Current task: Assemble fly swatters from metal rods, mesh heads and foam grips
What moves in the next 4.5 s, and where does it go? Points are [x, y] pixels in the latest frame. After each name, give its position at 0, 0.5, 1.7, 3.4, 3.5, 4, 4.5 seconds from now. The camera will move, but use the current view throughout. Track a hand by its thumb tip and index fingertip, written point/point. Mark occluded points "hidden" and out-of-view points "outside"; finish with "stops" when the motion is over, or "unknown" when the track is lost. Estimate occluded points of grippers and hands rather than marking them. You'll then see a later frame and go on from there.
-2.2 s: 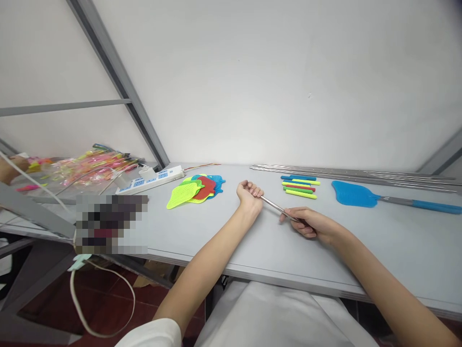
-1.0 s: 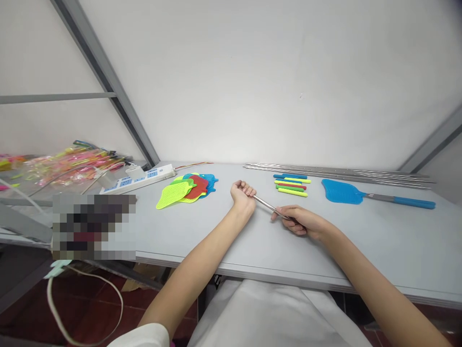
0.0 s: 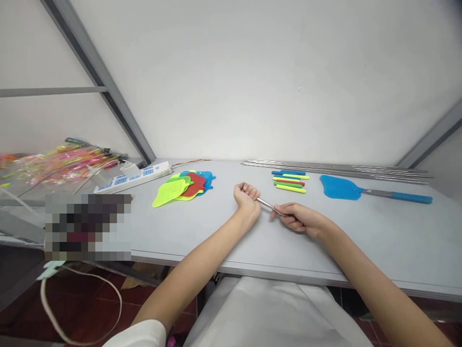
short telescopic metal rod: [270, 206] [262, 200] [267, 202] [274, 197] [273, 196] [274, 195] [277, 197]
left hand: [245, 182]/[244, 191] [234, 174]/[236, 178] [245, 181]/[244, 186] [258, 175]/[259, 176] [246, 168]/[250, 171] [214, 162]/[215, 176] [192, 199]/[183, 184]
right hand: [277, 206]/[273, 217] [276, 204]/[270, 216] [276, 204]/[271, 214] [280, 199]/[274, 207] stops

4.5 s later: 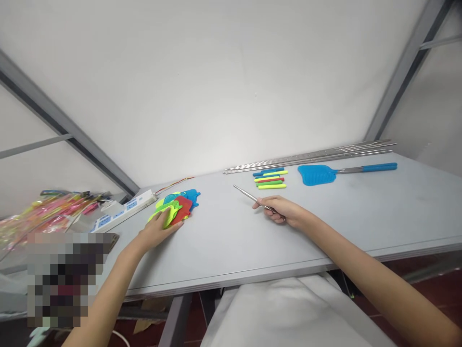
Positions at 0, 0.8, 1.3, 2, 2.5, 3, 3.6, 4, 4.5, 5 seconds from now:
short telescopic metal rod: [258, 200] [258, 202] [264, 189] [254, 189] [257, 195] [263, 199] [265, 203] [266, 199] [260, 194] [255, 203]
yellow mesh swatter head: [162, 218] [180, 195] [228, 188] [217, 189] [214, 190] [218, 195] [219, 200] [216, 193] [204, 182] [201, 198]
left hand: [180, 223]/[170, 209] [185, 204]/[188, 185] [230, 203]/[241, 180] [220, 199]/[228, 180] [216, 204]/[232, 185] [222, 206]/[240, 193] [225, 212]/[242, 198] [228, 202]/[243, 191] [245, 202]/[255, 200] [230, 193]/[246, 196]
right hand: [259, 199]/[255, 208] [258, 200]/[255, 209] [269, 190]/[266, 191] [266, 191]/[261, 191] [265, 196]/[264, 201] [270, 199]/[271, 205] [272, 202]/[272, 205] [274, 198]/[272, 200] [269, 194]/[262, 194] [265, 204]/[259, 204]

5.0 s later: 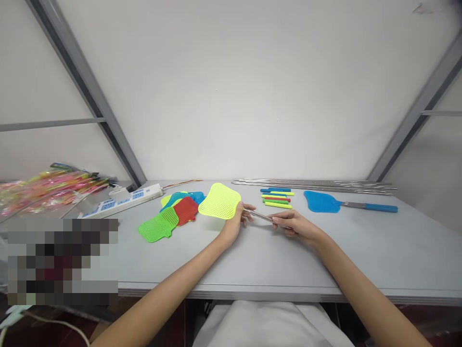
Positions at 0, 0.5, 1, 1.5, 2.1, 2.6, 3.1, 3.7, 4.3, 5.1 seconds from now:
short telescopic metal rod: [264, 218] [260, 215] [250, 206] [247, 204] [248, 202] [248, 202] [250, 201] [250, 201] [249, 202] [246, 210]
yellow mesh swatter head: [219, 201] [213, 202] [202, 204] [197, 204] [197, 205] [199, 202] [199, 203] [199, 203] [199, 201] [202, 187]
yellow foam grip: [278, 205] [278, 205] [279, 211] [270, 219] [285, 203] [286, 201] [286, 199] [282, 200] [277, 203] [264, 221]
left hand: [242, 203]/[255, 209] [244, 204]/[256, 212] [231, 198]/[244, 203] [226, 197]/[241, 200] [226, 197]/[241, 200] [228, 197]/[241, 199] [232, 196]/[243, 196] [233, 196]/[245, 197] [233, 197]/[245, 199] [235, 197]/[240, 204]
right hand: [275, 220]/[267, 219] [280, 209]/[276, 207] [284, 207]/[281, 209] [280, 210]/[276, 214] [292, 204]/[289, 200] [294, 201]/[289, 198] [296, 201]/[291, 196] [292, 202]/[286, 197] [299, 199]/[294, 196] [269, 220]/[267, 231]

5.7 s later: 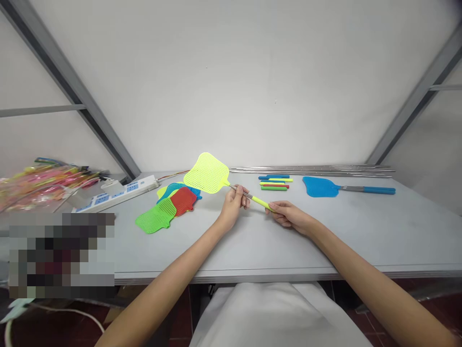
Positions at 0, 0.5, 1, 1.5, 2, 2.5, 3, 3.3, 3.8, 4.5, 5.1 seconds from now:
short telescopic metal rod: [250, 196] [251, 190] [275, 177] [281, 180] [260, 186] [267, 182] [289, 179] [328, 177] [360, 184] [354, 185] [352, 185]
yellow mesh swatter head: [206, 173] [219, 153] [267, 133] [274, 137] [233, 155] [229, 163] [249, 178] [291, 177] [322, 181] [316, 185] [314, 184]
yellow foam grip: [266, 205] [265, 205] [278, 193] [283, 196] [271, 199] [285, 192] [308, 180] [349, 176] [390, 186] [378, 185] [375, 185]
left hand: [243, 186]/[248, 192] [241, 163]/[243, 167] [272, 147]/[276, 160] [277, 152]/[282, 165] [244, 166]/[255, 174] [247, 170]/[254, 171] [274, 181]/[280, 182] [281, 190]/[286, 199] [297, 211]/[298, 218] [298, 211]/[299, 217] [298, 207]/[298, 215]
right hand: [271, 204]/[268, 214] [268, 205]/[265, 213] [280, 194]/[278, 204] [282, 195]/[282, 205] [275, 198]/[271, 206] [291, 186]/[282, 187] [309, 177]/[306, 179] [350, 172]/[343, 178] [387, 182]/[385, 185] [373, 181]/[372, 184] [368, 182]/[369, 186]

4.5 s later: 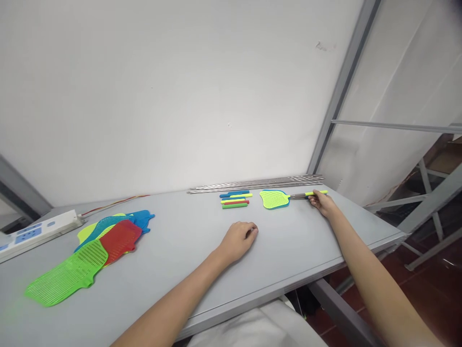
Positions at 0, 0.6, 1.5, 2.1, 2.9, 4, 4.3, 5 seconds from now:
long telescopic metal rod: hidden hidden hidden hidden [258, 182] [292, 183] [284, 204] [285, 212]
left hand: [257, 230]/[259, 235] [256, 227]/[258, 234] [215, 195]/[217, 194] [214, 190]/[214, 193] [225, 180]/[220, 186] [215, 213]/[205, 223] [217, 215]/[205, 225] [226, 221]/[212, 229]
right hand: [313, 191]/[313, 194] [310, 192]/[311, 195] [310, 191]/[309, 193] [310, 189]/[309, 193] [313, 189]/[310, 192] [302, 193]/[299, 197] [294, 197]/[292, 200] [255, 209]/[249, 218]

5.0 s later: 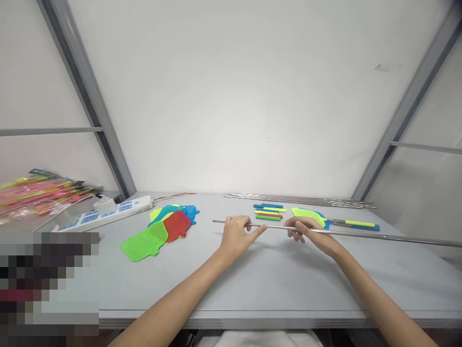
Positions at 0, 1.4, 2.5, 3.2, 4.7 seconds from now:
long telescopic metal rod: [328, 232] [335, 238] [337, 239] [339, 240] [340, 245]
left hand: [264, 227]/[249, 232] [261, 234]/[250, 244] [262, 234]/[251, 244] [259, 230]/[246, 232] [259, 234]/[245, 244]
right hand: [295, 222]/[286, 229] [281, 227]/[277, 250] [278, 227]/[271, 242] [280, 227]/[273, 240] [278, 232]/[274, 249]

